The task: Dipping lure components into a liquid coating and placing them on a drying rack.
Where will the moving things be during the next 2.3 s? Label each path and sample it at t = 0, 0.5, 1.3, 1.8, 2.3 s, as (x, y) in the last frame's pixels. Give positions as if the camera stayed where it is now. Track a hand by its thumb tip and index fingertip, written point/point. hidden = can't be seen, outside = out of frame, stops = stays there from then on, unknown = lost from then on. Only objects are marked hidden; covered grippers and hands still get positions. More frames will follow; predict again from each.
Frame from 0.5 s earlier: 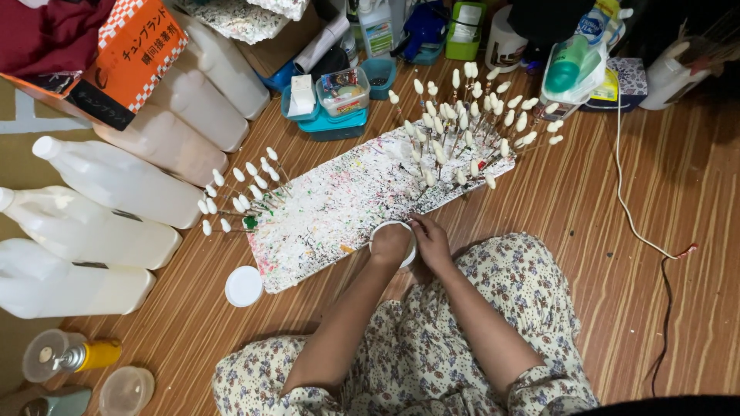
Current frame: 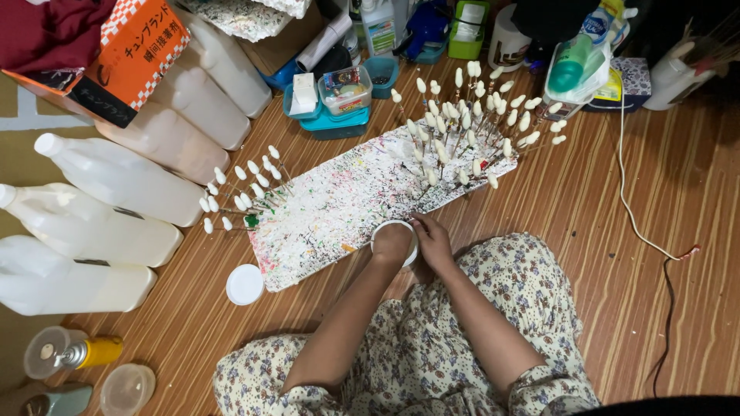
left hand: (397, 236)/(398, 242) (374, 256)/(372, 261) (375, 285)/(376, 272) (377, 287)/(378, 275) (376, 281)/(377, 266)

